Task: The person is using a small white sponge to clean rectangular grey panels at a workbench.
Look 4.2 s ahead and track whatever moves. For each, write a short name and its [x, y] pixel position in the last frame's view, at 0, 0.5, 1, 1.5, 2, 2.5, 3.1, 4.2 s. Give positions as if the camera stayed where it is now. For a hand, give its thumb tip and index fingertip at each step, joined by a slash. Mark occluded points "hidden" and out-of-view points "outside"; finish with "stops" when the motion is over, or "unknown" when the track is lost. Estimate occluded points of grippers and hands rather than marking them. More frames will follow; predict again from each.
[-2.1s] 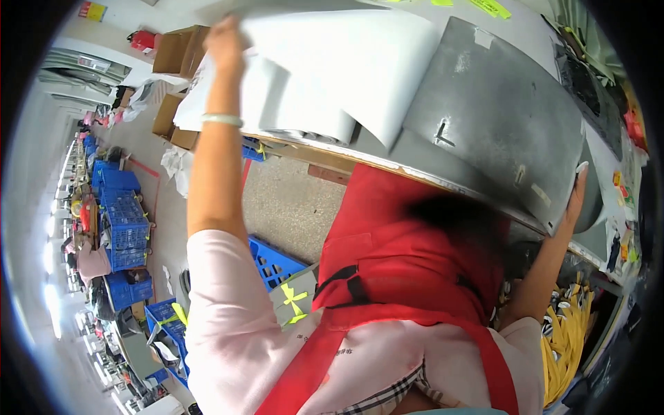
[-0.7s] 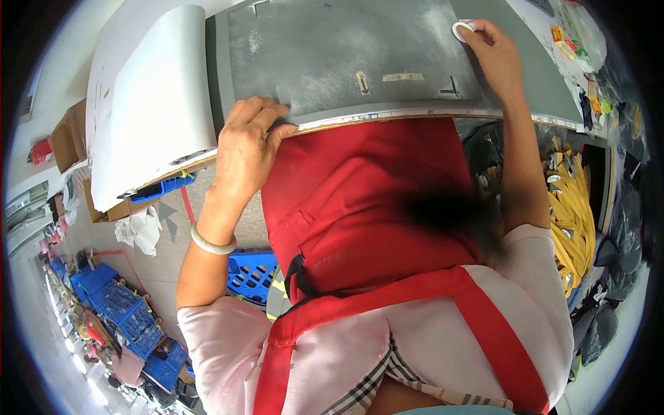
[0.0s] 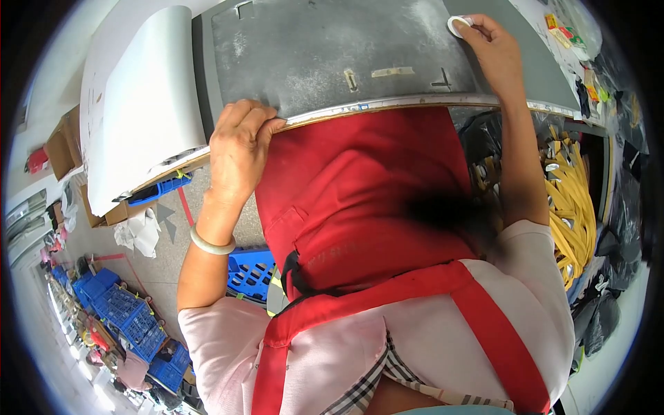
small round white pad: [459, 26] [455, 27] [459, 31] [461, 35] [471, 37] [445, 78] [455, 77] outside
left hand: [277, 123]/[271, 115] [275, 124]/[267, 117] [276, 123]/[267, 117] [276, 122]/[268, 114] [382, 40]/[376, 38] [375, 37]/[380, 19] [373, 36]/[378, 19] [376, 42]/[379, 23]
right hand: [458, 25]/[457, 22] [455, 26]/[454, 25] [459, 30]/[456, 28] [457, 32]/[456, 31] [468, 34]/[466, 32] [445, 81]/[447, 76] [449, 77]/[452, 65] outside

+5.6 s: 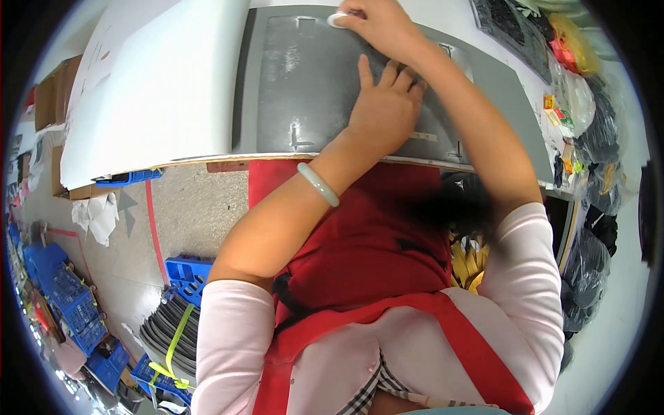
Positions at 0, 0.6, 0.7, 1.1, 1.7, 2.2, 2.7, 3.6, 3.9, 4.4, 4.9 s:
grey slotted template panel: [368, 83] [368, 83] [368, 83] [368, 83] [368, 83] [368, 83] [368, 83] [386, 54] [394, 61] [400, 59] [438, 58]
small round white pad: [338, 20] [310, 13] [314, 16] [319, 58] [303, 127] [311, 129] [478, 77] [492, 62] [494, 64] [517, 79] [519, 115]
grey sheet with white backing: [503, 109] [503, 109] [503, 109] [503, 109] [503, 109] [503, 109] [503, 109] [503, 109] [503, 109] [549, 141] [326, 86]
left hand: [413, 102]/[418, 82] [419, 101]/[416, 77] [423, 101]/[421, 77] [420, 103]/[417, 82] [422, 107]/[425, 80] [414, 101]/[416, 84] [411, 97]/[413, 81] [361, 147]/[361, 131] [378, 144]/[398, 131] [471, 119]/[479, 108] outside
right hand: [342, 18]/[350, 17] [312, 12]/[321, 9] [312, 11]/[318, 11] [310, 52]/[317, 52] [306, 135]/[309, 127] [319, 123]/[317, 111] [478, 76]/[476, 79] [499, 61]/[484, 47] [499, 65]/[485, 50] [515, 76]/[499, 62] [516, 113]/[498, 97]

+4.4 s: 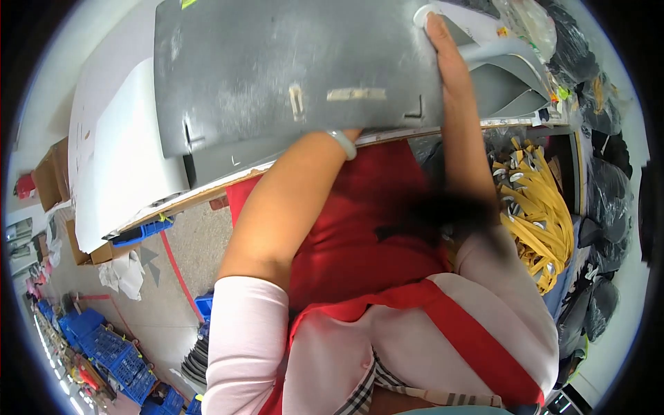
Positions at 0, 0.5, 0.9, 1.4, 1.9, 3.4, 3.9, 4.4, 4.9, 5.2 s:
grey slotted template panel: [299, 57] [353, 36] [339, 57] [314, 73] [297, 78] [298, 96] [293, 94] [304, 90] [289, 95] [289, 95]
small round white pad: [424, 17] [461, 54] [443, 46] [397, 35] [404, 48] [412, 66] [408, 65] [417, 69] [392, 100] [386, 119]
grey sheet with white backing: [493, 64] [255, 109] [127, 160] stops
left hand: [395, 80]/[400, 64] [217, 25]/[198, 21] [75, 225]/[76, 230] [91, 213]/[76, 215] [251, 171]/[240, 149] [250, 172]/[238, 168] [249, 171]/[237, 167] [327, 109]/[324, 104] [337, 87]/[337, 72] [338, 84]/[341, 66]
right hand: [418, 14]/[399, 10] [455, 53]/[433, 47] [436, 46]/[418, 41] [397, 33]/[392, 31] [400, 48]/[401, 50] [417, 64]/[413, 64] [410, 64]/[408, 63] [417, 68]/[417, 65] [394, 102]/[395, 98] [389, 118]/[391, 114]

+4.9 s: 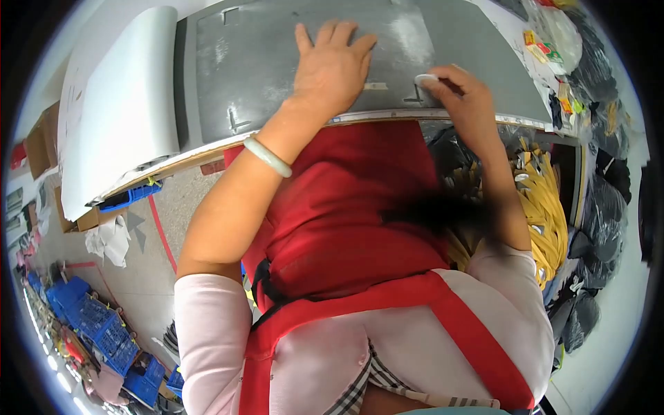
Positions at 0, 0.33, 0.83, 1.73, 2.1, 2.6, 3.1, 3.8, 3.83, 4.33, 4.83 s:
small round white pad: [425, 80] [417, 97] [431, 101] outside outside [239, 1] [248, 1] [248, 110] [249, 109] [245, 112] [422, 16]
left hand: [370, 55]/[373, 40] [371, 52]/[377, 34] [369, 52]/[374, 34] [372, 59]/[375, 39] [369, 60]/[371, 40] [379, 62]/[378, 32] [387, 62]/[382, 34] [386, 55]/[384, 39] [387, 54]/[385, 39] [383, 54]/[383, 37] [389, 56]/[384, 38]
right hand: [427, 82]/[428, 78] [421, 97]/[422, 93] [427, 91]/[427, 80] outside outside [235, 1]/outside outside [245, 100]/[254, 94] [246, 103]/[254, 97] [248, 109]/[258, 99] [413, 18]/[417, 17]

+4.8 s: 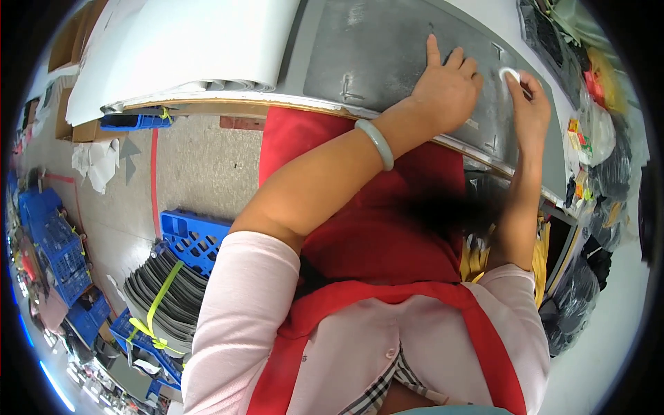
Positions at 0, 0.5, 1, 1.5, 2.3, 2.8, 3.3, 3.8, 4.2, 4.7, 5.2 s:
grey slotted template panel: [415, 60] [419, 63] [442, 30] [453, 45] [488, 50] [500, 41] [598, 106] [572, 120] [592, 173] [576, 269] [546, 246]
small round white pad: [509, 76] [509, 77] [524, 72] [531, 77] [590, 123] [563, 107] [586, 162] [576, 170] [588, 217] [562, 306] [539, 303]
grey sheet with white backing: [553, 145] [553, 145] [553, 145] [553, 145] [421, 99] outside [449, 73] [449, 78] [477, 88] [509, 100] [475, 94]
left hand: [470, 95]/[471, 77] [466, 87]/[474, 70] [404, 122]/[414, 108] [430, 125]/[447, 119] [475, 49]/[480, 37] outside [499, 139]/[506, 108] [484, 156]/[498, 139] [495, 178]/[511, 173] [548, 203]/[555, 201] [560, 182]/[565, 168]
right hand: [503, 75]/[504, 73] [522, 78]/[515, 73] [528, 73]/[514, 59] [541, 90]/[525, 69] [588, 135]/[574, 104] [564, 111]/[547, 88] [588, 165]/[584, 156] [578, 173]/[573, 156] [589, 221]/[586, 204] [563, 304]/[563, 291] [538, 300]/[538, 289]

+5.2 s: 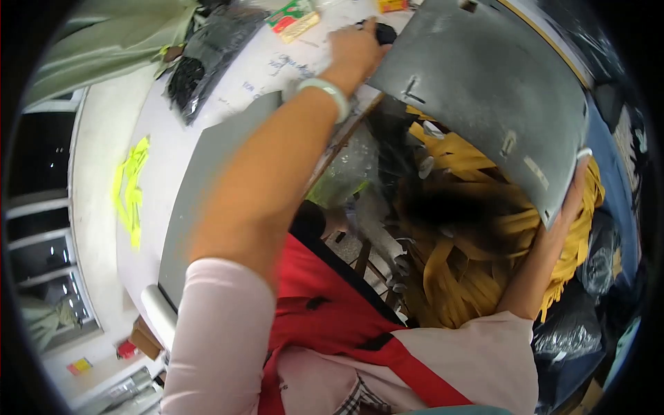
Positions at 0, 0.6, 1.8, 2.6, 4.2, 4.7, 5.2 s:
grey slotted template panel: [498, 93] [517, 82] [506, 89] [520, 92] [504, 48] outside outside
small round white pad: [584, 154] [585, 138] [575, 130] [583, 148] [590, 112] hidden hidden
grey sheet with white backing: [207, 171] [207, 171] [207, 171] [207, 171] [171, 228] [177, 285] [185, 305]
dark blue rag: [382, 33] [197, 207] [212, 249] [368, 82] [324, 87] stops
left hand: [387, 44]/[368, 29] [199, 216]/[192, 190] [220, 245]/[213, 234] [364, 82]/[360, 64] [135, 268]/[118, 256] [154, 343]/[152, 345] [173, 365]/[173, 368]
right hand: [578, 156]/[565, 137] [584, 144]/[574, 134] [565, 118]/[551, 108] [582, 151]/[572, 136] [592, 120]/[579, 99] unknown

